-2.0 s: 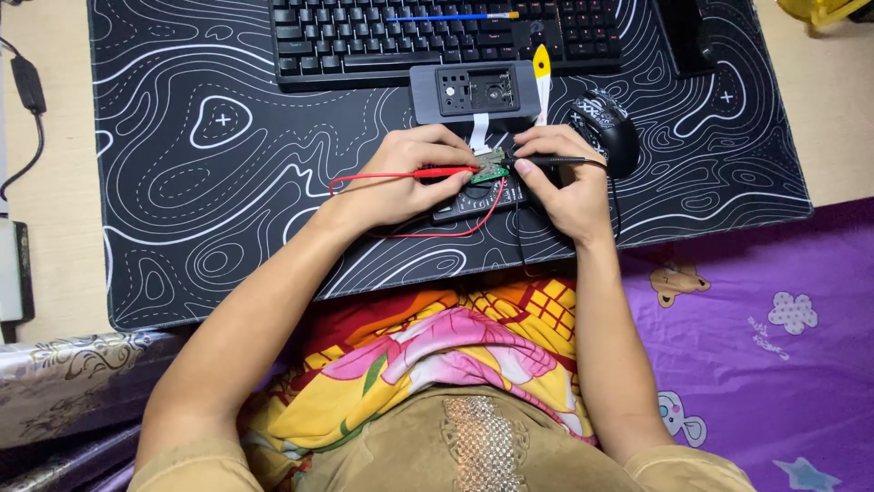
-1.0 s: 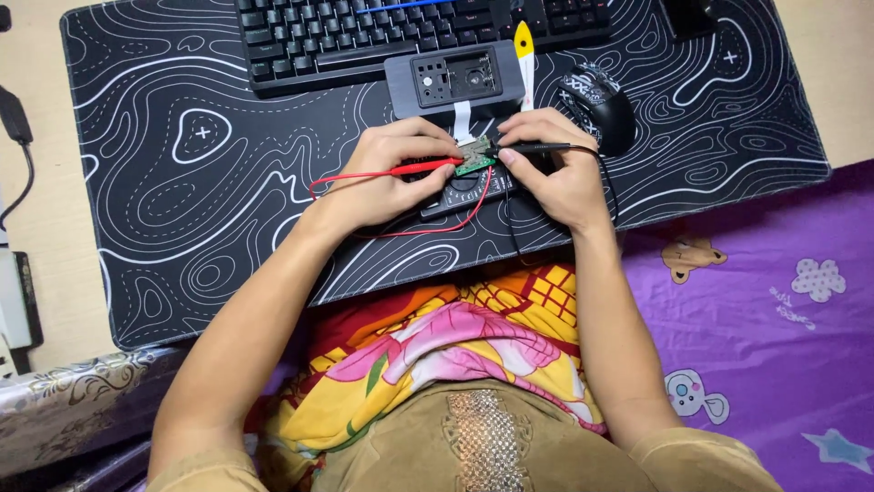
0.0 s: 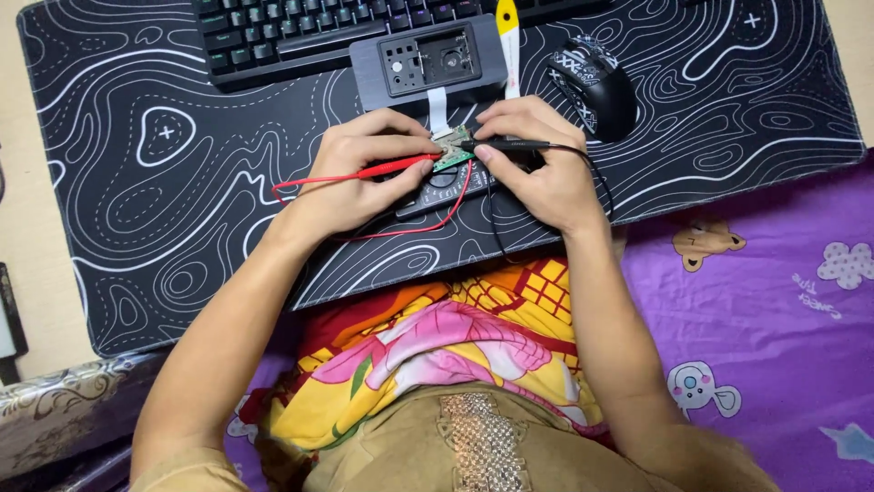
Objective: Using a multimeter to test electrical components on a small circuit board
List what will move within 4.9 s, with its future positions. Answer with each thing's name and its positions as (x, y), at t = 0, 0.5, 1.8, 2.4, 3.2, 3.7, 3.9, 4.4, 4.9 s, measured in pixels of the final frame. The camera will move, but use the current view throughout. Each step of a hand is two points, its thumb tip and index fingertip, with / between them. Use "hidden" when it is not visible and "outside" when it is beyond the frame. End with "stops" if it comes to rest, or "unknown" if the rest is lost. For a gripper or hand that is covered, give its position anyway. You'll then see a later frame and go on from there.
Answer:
black multimeter probe: (509, 144) (600, 101) (602, 91) (605, 87) (606, 85) (551, 126) (544, 119) (605, 96) (604, 98)
black patterned computer mouse: (594, 90) (589, 91) (593, 79) (596, 76) (589, 69) (588, 75) (588, 75) (593, 79) (594, 81)
right hand: (477, 144)/(474, 134) (574, 100)/(573, 74) (584, 97)/(573, 75) (595, 93)/(582, 62) (590, 93)/(579, 57) (533, 104)/(516, 91) (527, 93)/(507, 74) (587, 96)/(586, 61) (586, 96)/(581, 64)

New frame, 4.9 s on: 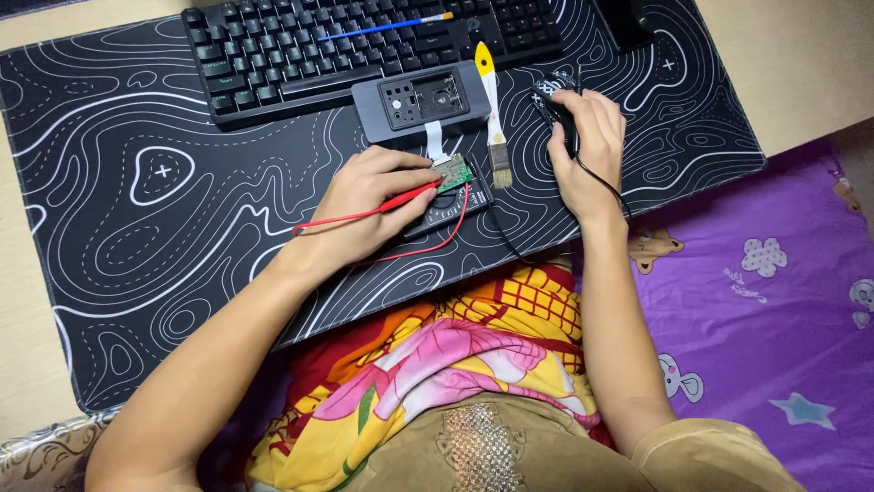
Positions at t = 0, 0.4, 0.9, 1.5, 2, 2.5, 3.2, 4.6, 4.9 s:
black multimeter probe: (575, 126) (572, 126) (522, 143) (504, 147) (517, 161) (513, 159) (513, 153) stops
right hand: (559, 125)/(554, 99) (554, 128)/(550, 101) (501, 142)/(497, 119) (480, 133)/(473, 107) (488, 147)/(488, 145) (489, 144)/(481, 156) (482, 155)/(477, 152) stops

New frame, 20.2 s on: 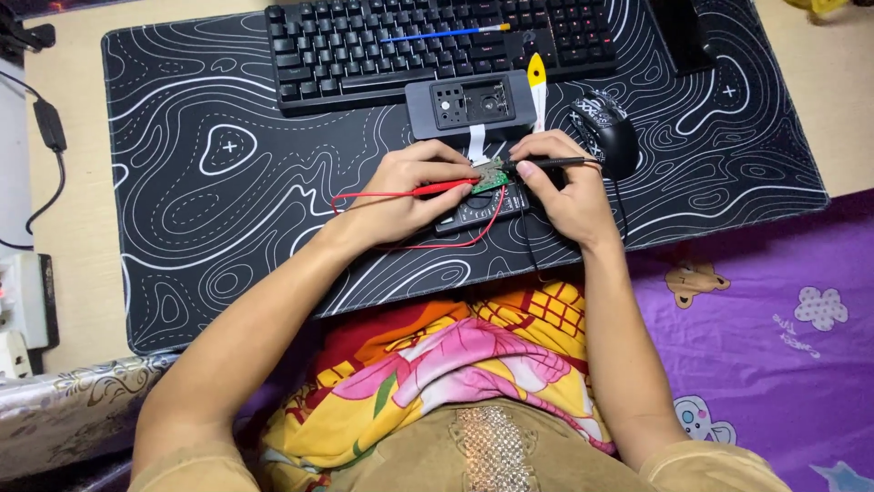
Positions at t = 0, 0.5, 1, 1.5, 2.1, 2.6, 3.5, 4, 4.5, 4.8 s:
red multimeter probe: (444, 187) (445, 187) (446, 187) (446, 187) (443, 188) (444, 189) (471, 170) (496, 153) (499, 145) (498, 144)
black multimeter probe: (550, 163) (551, 163) (551, 165) (550, 167) (550, 167) (551, 164) (529, 177) (531, 181) (532, 174) (529, 175)
left hand: (468, 188)/(481, 177) (468, 188)/(481, 178) (468, 187)/(481, 178) (469, 188)/(480, 178) (469, 188)/(480, 180) (468, 189)/(479, 178) (483, 179)/(470, 179) (470, 247)/(456, 192) (272, 336)/(265, 343) (241, 310)/(250, 305)
right hand: (520, 161)/(514, 157) (521, 161)/(514, 157) (520, 162)/(514, 157) (519, 163)/(514, 158) (520, 163)/(514, 158) (521, 160)/(515, 156) (486, 180)/(498, 176) (489, 170)/(486, 159) (492, 155)/(491, 149) (490, 155)/(490, 148)

